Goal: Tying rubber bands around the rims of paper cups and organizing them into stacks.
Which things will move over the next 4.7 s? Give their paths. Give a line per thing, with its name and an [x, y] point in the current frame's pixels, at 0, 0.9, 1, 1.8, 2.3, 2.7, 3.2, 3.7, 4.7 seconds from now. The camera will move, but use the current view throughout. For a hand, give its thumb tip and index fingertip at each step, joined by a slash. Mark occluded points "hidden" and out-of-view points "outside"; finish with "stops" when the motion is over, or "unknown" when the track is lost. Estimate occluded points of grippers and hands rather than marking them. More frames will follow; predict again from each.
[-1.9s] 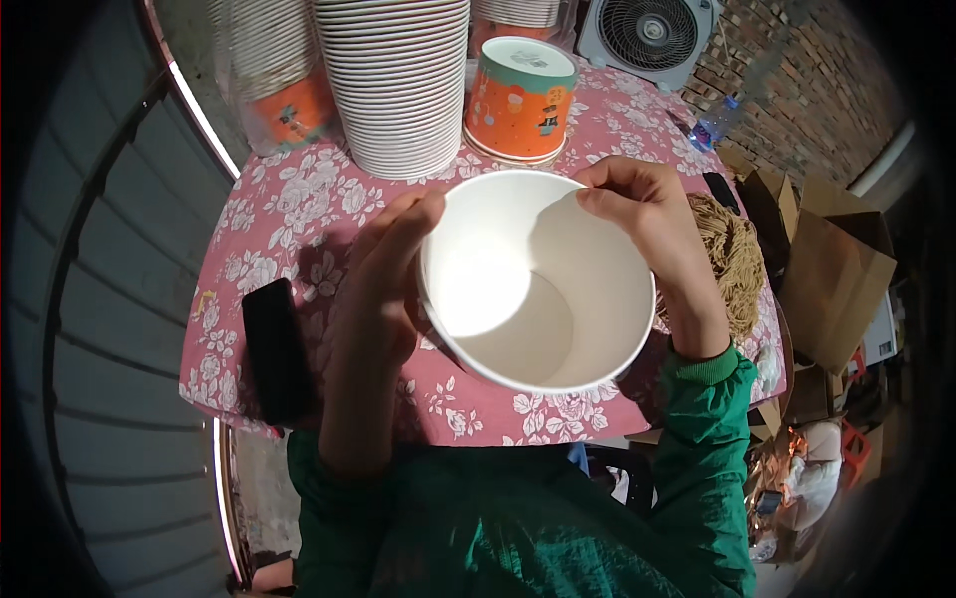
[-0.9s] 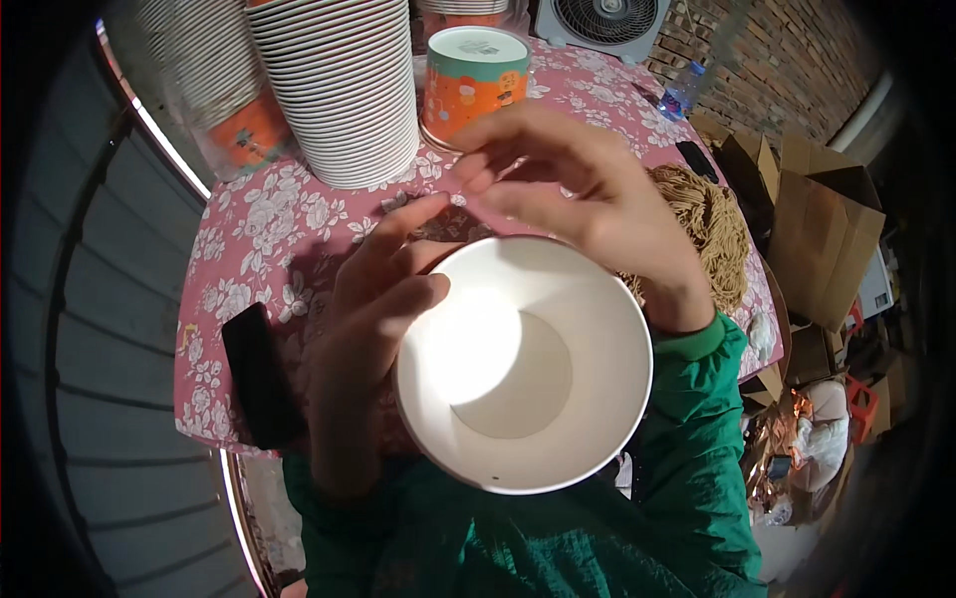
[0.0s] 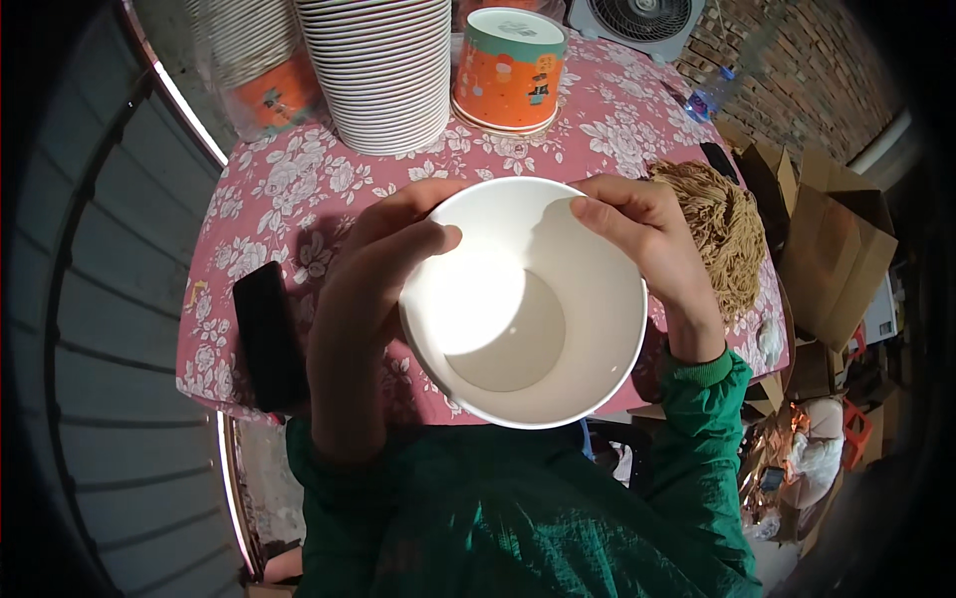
orange paper bucket with white interior: [523, 302] [528, 279] [527, 269] [523, 281] [521, 276] [524, 280] [516, 287] [493, 249] [497, 216]
left hand: [454, 230]/[473, 188] [443, 254]/[452, 196] [400, 285]/[426, 196] [449, 233]/[471, 183] [437, 231]/[459, 184] [440, 224]/[454, 173] [436, 234]/[450, 166] [387, 184]/[399, 166] [540, 437]/[500, 399]
right hand: [577, 203]/[564, 218] [587, 196]/[575, 211] [596, 193]/[580, 207] [600, 192]/[589, 209] [593, 188]/[590, 156] [503, 188]/[500, 166] [485, 192]/[478, 174] [577, 88]/[595, 80] [764, 352]/[778, 340]

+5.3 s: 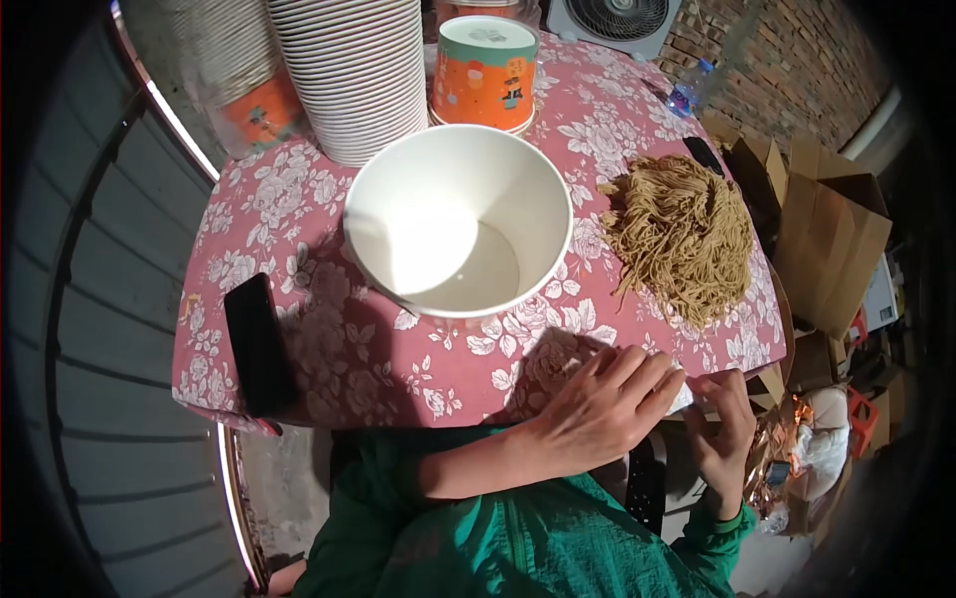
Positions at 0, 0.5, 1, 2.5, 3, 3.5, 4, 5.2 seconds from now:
crumpled white tissue: [680, 396] [658, 412] [784, 325] [766, 323] stops
strand of tan twine: hidden hidden hidden [624, 293] [568, 393] [481, 401] [507, 392] [518, 376]
left hand: [646, 411]/[674, 368] [629, 408]/[643, 389] [609, 406]/[619, 375] [609, 376]/[607, 310] [511, 418]/[516, 402] [485, 416]/[487, 403] [489, 404]/[495, 388] [504, 376]/[506, 367]
right hand: [688, 414]/[695, 384] [659, 424]/[675, 406] [786, 345]/[793, 334] [640, 337]/[645, 320] [624, 387]/[622, 371] [499, 443]/[496, 389] [524, 395]/[525, 374] [530, 381]/[539, 373]

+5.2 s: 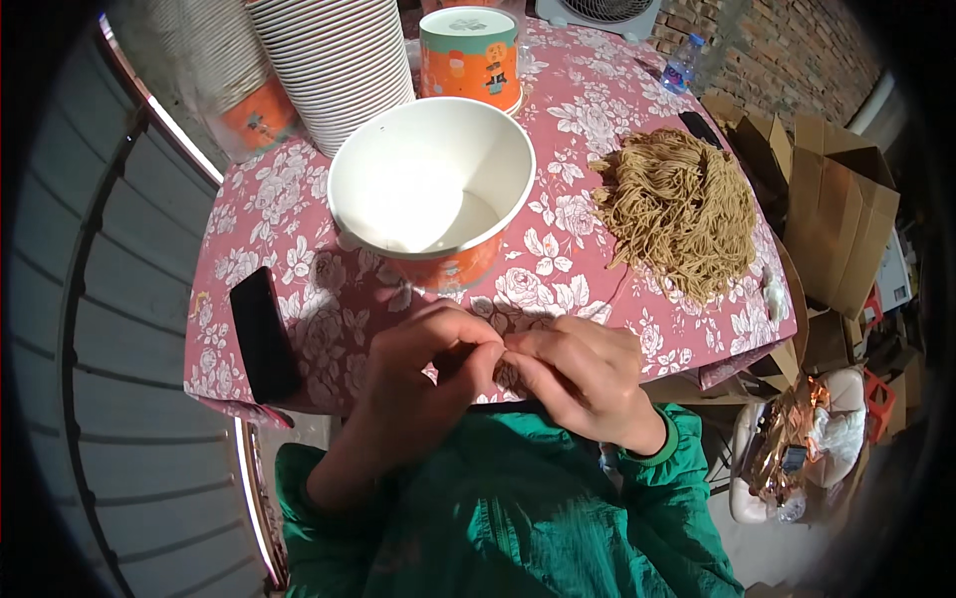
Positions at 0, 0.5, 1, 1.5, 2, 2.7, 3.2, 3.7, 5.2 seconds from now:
orange paper bucket with white interior: [432, 190] [432, 190] [447, 176] [441, 174] [424, 185] [430, 191] [452, 180] [448, 182] [442, 181]
strand of tan twine: [503, 348] [506, 244] [501, 236] [498, 235] [489, 280] [496, 272] [494, 273] [490, 280] [481, 277]
left hand: [490, 349]/[491, 340] [421, 182]/[439, 173] [478, 227]/[481, 228] [478, 224]/[480, 226] [447, 336]/[447, 335] [478, 311]/[474, 281] [482, 317]/[465, 317] [481, 321]/[465, 312] [459, 315]/[445, 297]
right hand: [517, 354]/[524, 345] [516, 251]/[523, 254] [507, 245]/[515, 252] [506, 241]/[512, 245] [485, 333]/[466, 315] [494, 334]/[496, 332] [495, 330]/[502, 320] [507, 330]/[515, 314] [459, 306]/[464, 281]

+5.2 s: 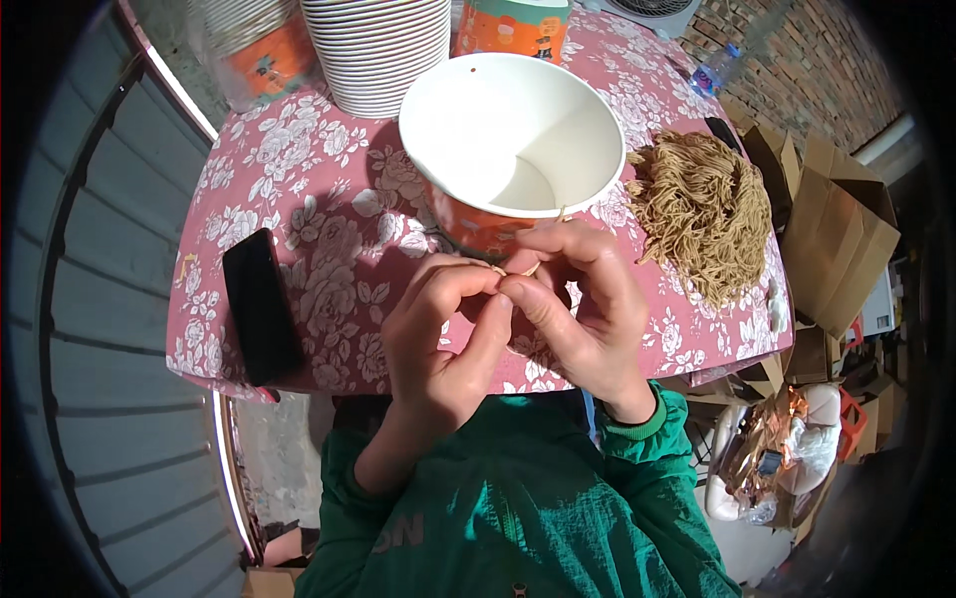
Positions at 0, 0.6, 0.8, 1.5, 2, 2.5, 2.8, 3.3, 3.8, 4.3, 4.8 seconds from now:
strand of tan twine: [535, 263] [565, 228] [566, 228] [568, 221] [541, 256] [551, 269] [557, 271] [557, 279] [543, 291] stops
left hand: [502, 302]/[494, 281] [497, 298]/[492, 281] [493, 291]/[503, 278] [501, 291]/[497, 282] [516, 315]/[513, 306] [524, 328]/[531, 316] [539, 286]/[546, 282] [548, 278]/[546, 279] [538, 260]/[535, 270] [531, 265]/[533, 276] [510, 282]/[510, 279]
right hand: [509, 293]/[518, 266] [520, 281]/[530, 263] [524, 284]/[532, 269] [529, 291]/[534, 275] [540, 317]/[550, 296] [554, 321]/[556, 310] [559, 322]/[561, 314] [541, 344]/[552, 340] [533, 357]/[544, 360] [555, 356]/[560, 357] [525, 365]/[518, 353]

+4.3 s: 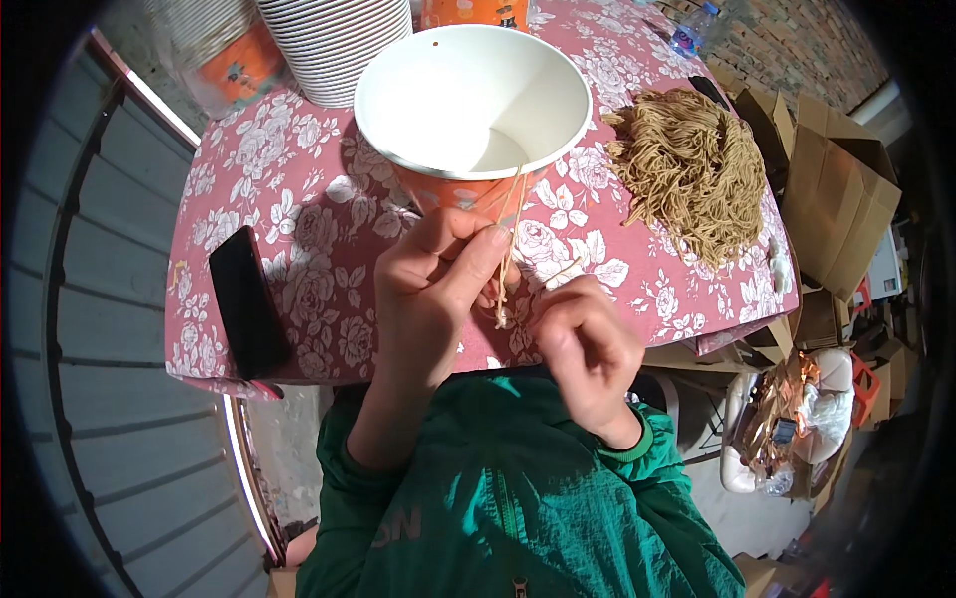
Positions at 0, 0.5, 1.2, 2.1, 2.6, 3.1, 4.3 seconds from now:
orange paper bucket with white interior: [472, 121] [472, 123] [465, 125] [422, 120] [475, 208] [452, 155] [452, 155]
strand of tan twine: [506, 260] [508, 260] [554, 277] [562, 300] [479, 140] [481, 112] [524, 165]
left hand: [496, 232]/[501, 243] [477, 251]/[477, 248] [532, 345]/[554, 322] [437, 253]/[441, 212] [323, 117]/[335, 84] [445, 292]/[444, 240] [470, 341]/[472, 333]
right hand: [534, 326]/[541, 327] [504, 338]/[497, 326] [585, 408]/[584, 397] [718, 394]/[734, 385] [606, 205]/[600, 205] [577, 272]/[571, 279] [611, 264]/[627, 208]

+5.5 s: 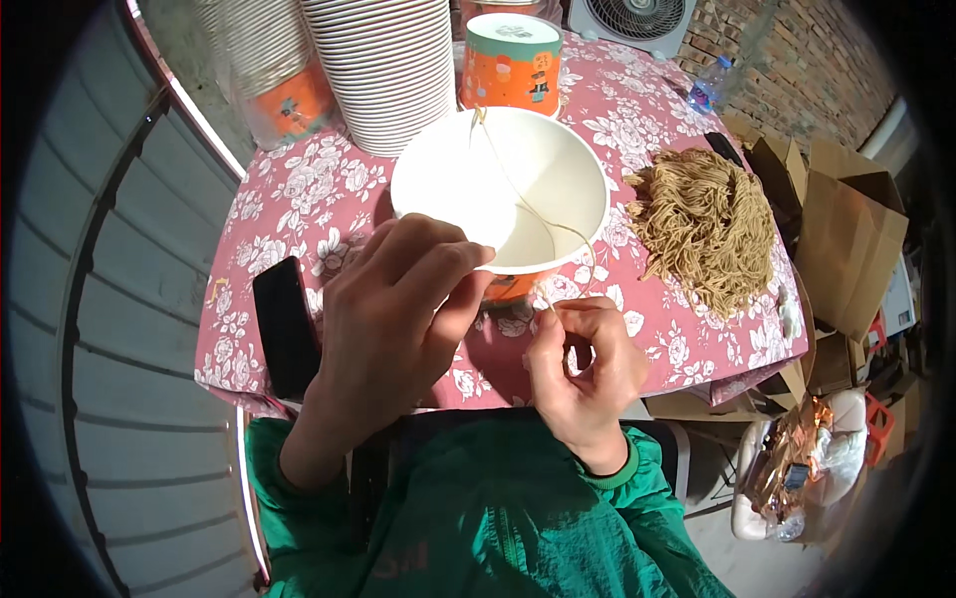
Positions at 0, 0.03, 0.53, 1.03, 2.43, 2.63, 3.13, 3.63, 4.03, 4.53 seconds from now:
orange paper bucket with white interior: [500, 202] [502, 199] [501, 201] [501, 202] [483, 215] [482, 210] [510, 202] [521, 203] [523, 207] [527, 208]
strand of tan twine: [544, 218] [545, 217] [543, 214] [541, 217] [554, 209] [551, 207] [556, 218] [581, 219] [563, 236] [566, 234]
left hand: [474, 281]/[478, 258] [476, 281]/[479, 260] [485, 282]/[485, 264] [488, 267]/[493, 251] [531, 350]/[533, 335] [527, 335]/[526, 308] [514, 305]/[521, 305] [516, 319]/[512, 302] [516, 338]/[510, 319] [527, 321]/[532, 306]
right hand: [551, 313]/[563, 322] [553, 311]/[562, 321] [549, 311]/[566, 318] [542, 299]/[558, 307] [535, 338]/[553, 317] [545, 334]/[558, 317] [537, 333]/[545, 309] [552, 343]/[568, 323] [548, 355]/[563, 336] [557, 347]/[573, 325]

